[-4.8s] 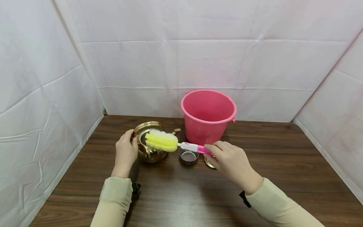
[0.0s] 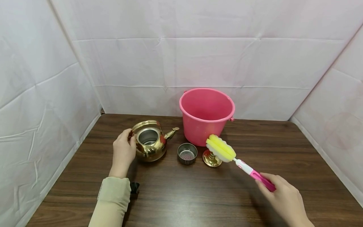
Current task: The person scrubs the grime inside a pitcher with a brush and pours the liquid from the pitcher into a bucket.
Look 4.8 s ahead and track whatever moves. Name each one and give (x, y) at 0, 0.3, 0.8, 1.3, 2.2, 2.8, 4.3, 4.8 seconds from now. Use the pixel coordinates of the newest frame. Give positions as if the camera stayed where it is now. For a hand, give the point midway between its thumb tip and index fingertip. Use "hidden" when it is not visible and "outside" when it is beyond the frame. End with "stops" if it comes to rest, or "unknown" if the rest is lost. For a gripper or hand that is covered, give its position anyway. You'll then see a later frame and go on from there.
yellow sponge brush with pink handle: (243, 166) (246, 166) (250, 164) (253, 162) (252, 158) (247, 159) (242, 157) (243, 160)
right hand: (258, 177) (261, 178) (265, 174) (265, 170) (261, 165) (254, 169) (237, 162) (230, 157)

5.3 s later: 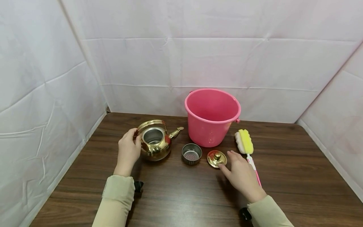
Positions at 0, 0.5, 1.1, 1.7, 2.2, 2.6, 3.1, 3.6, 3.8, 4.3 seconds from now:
right hand: (224, 156) (212, 154) (203, 151) (195, 148) (189, 144) (184, 140) (177, 137) (173, 134) (170, 132) (167, 129)

